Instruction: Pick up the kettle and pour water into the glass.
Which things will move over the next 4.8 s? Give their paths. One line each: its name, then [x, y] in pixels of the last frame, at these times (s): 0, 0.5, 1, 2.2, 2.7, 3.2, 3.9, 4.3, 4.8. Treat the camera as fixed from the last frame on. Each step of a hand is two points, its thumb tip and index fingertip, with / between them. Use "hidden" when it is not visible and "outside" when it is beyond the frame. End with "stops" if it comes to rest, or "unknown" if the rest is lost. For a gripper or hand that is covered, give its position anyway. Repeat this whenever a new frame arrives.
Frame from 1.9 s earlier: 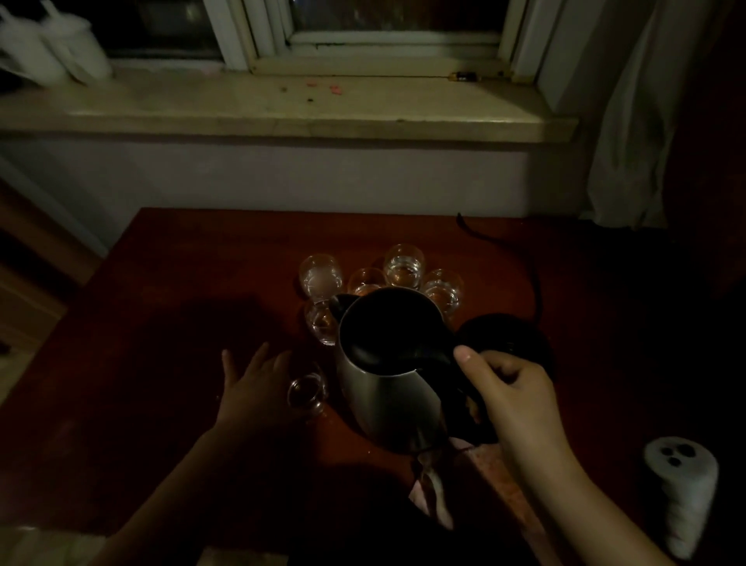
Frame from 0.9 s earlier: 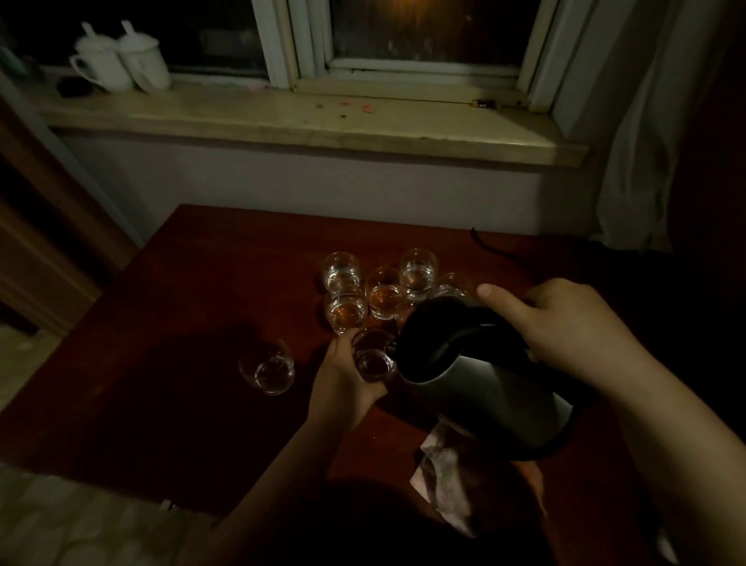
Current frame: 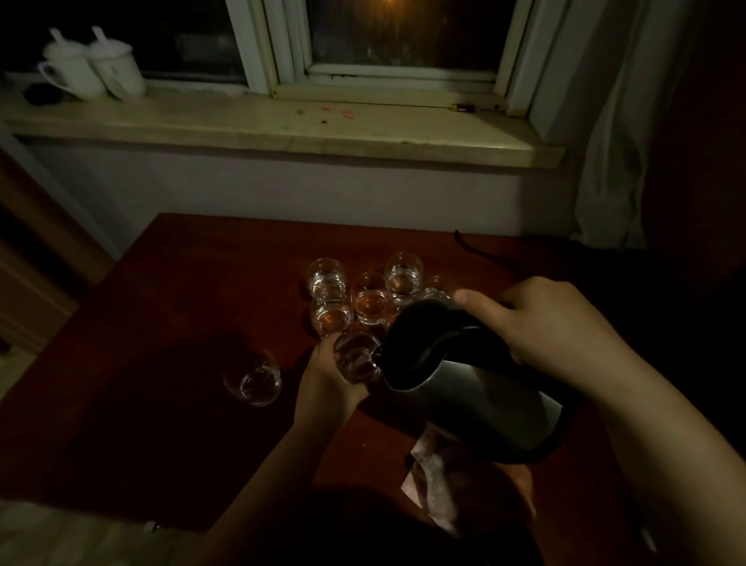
steel kettle with black lid and handle: [466, 378] [462, 382] [459, 387] [418, 370] [403, 360] [398, 350] [410, 374] [450, 382] [464, 380]
small clear glass: [357, 356] [356, 355] [358, 359] [324, 344] [268, 296] [288, 309] stops
small clear glass: [253, 378] [253, 378] [253, 378] [253, 378] [253, 378] [253, 378] [304, 366] [350, 361] [359, 364]
left hand: [369, 388]/[346, 334] [369, 387]/[346, 333] [367, 387]/[351, 335] [347, 366]/[318, 327] [291, 304]/[259, 280] [307, 316]/[269, 287] [332, 388]/[314, 338] [370, 393]/[349, 341] [376, 394]/[350, 337]
right hand: [446, 294]/[507, 343] [460, 306]/[509, 358] [445, 305]/[497, 353] [490, 322]/[494, 382] [477, 330]/[481, 388] [463, 319]/[481, 389] [469, 308]/[481, 380] [465, 292]/[497, 358] [452, 280]/[499, 340]

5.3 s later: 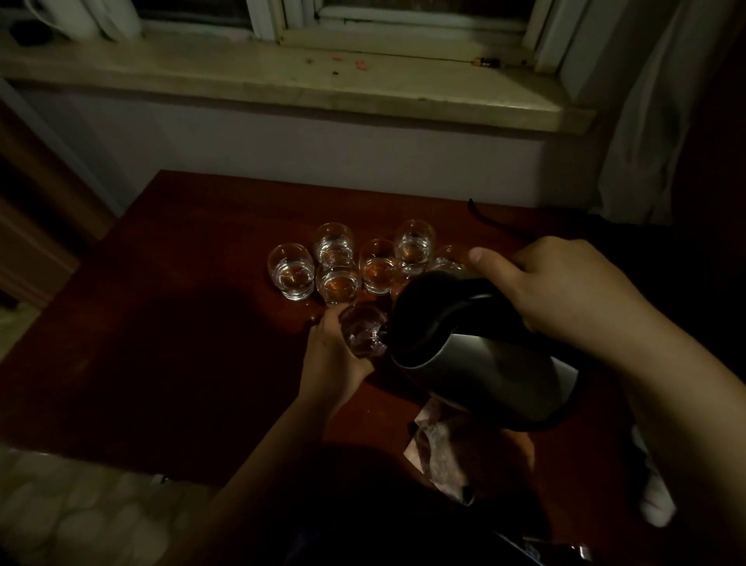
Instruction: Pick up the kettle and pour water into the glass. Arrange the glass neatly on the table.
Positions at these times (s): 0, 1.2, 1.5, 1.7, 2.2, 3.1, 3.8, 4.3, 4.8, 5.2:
steel kettle with black lid and handle: [478, 349] [474, 347] [454, 353] [448, 353] [439, 344] [519, 307] [538, 307] [550, 303] stops
small clear glass: [364, 330] [361, 329] [350, 322] [336, 318] [293, 307] [293, 308] [291, 301] stops
small clear glass: [378, 265] [378, 265] [378, 265] [378, 265] [378, 265] [378, 265] [378, 265] [378, 263] [380, 275] [379, 230]
left hand: [379, 359]/[353, 303] [373, 357]/[359, 308] [369, 345]/[361, 308] [358, 336]/[340, 307] [320, 308]/[279, 288] [321, 317]/[261, 285] [345, 280]/[320, 247] [382, 283]/[374, 241] [385, 286]/[385, 245] [391, 240]/[373, 204]
right hand: [462, 248]/[520, 307] [472, 254]/[518, 313] [495, 266]/[510, 340] [514, 281]/[514, 352] [530, 331]/[502, 368] [609, 323]/[581, 347] [627, 323]/[597, 336] [530, 209]/[535, 185] [397, 259]/[396, 222] [410, 251]/[422, 220]

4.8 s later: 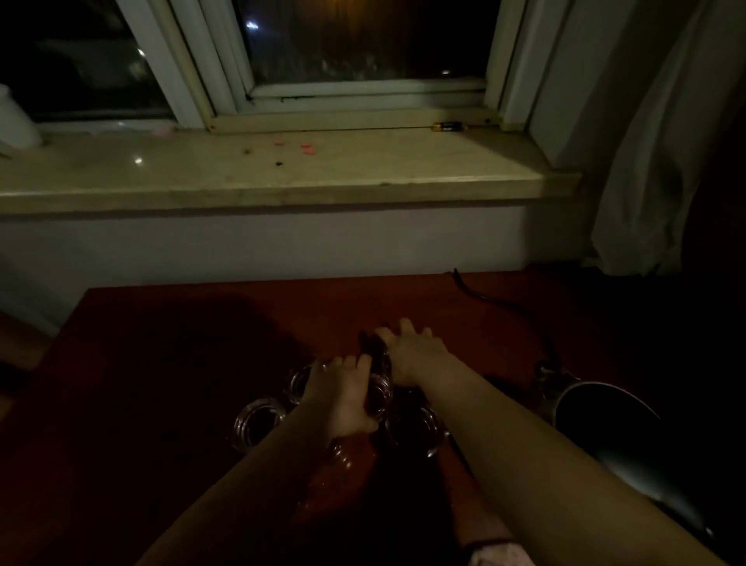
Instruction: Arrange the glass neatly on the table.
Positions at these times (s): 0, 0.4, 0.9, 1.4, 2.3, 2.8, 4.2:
small clear glass: [259, 425] [259, 425] [259, 425] [259, 425] [259, 425] [259, 425] [425, 455]
small clear glass: [303, 383] [303, 383] [303, 383] [307, 366] [310, 349] stops
small clear glass: [320, 432] [320, 432] [320, 432] [320, 432] [324, 422] [341, 384] [341, 389]
small clear glass: [368, 393] [358, 337] stops
small clear glass: [400, 356] [409, 345] stops
small clear glass: hidden hidden hidden [441, 379] [460, 360] stops
small clear glass: [414, 429] [414, 429] [414, 429] [414, 429] [414, 429] [410, 418] [395, 386]
left hand: [378, 418]/[369, 359] [375, 354]/[347, 308] [368, 360]/[336, 298] [325, 382]/[297, 342] [349, 439]/[337, 374] [362, 400]/[338, 349] [435, 486]/[398, 394]
right hand: [386, 379]/[377, 327] [400, 364]/[408, 319] [387, 349]/[413, 290] [420, 383]/[451, 356] [440, 351]/[477, 320] [384, 445]/[416, 380] [390, 484]/[430, 424]

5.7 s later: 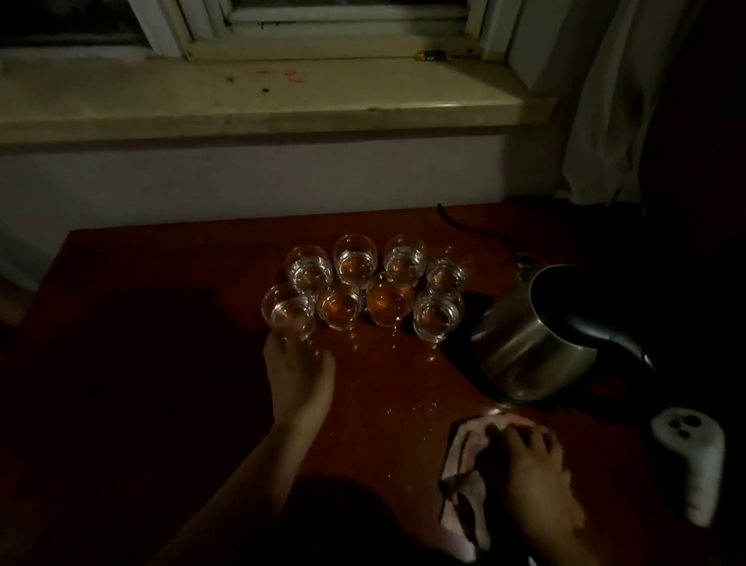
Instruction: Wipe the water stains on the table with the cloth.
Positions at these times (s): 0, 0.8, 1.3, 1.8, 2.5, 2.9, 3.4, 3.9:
pink cloth: [495, 478] [399, 449] [421, 425] [294, 399] [370, 372] [361, 427] [365, 438] [371, 394]
left hand: [324, 349]/[306, 312] [342, 415]/[322, 389] [439, 493]/[449, 414] [314, 421]/[283, 373] [359, 395]/[366, 355] [333, 394]/[333, 362] [311, 447]/[307, 432] [377, 426]/[369, 370]
right hand: [480, 453]/[495, 416] [447, 421]/[455, 384] [429, 486]/[457, 422] [309, 408]/[303, 362] [380, 386]/[387, 343] [386, 412]/[383, 364] [392, 497]/[392, 458] [378, 430]/[398, 373]

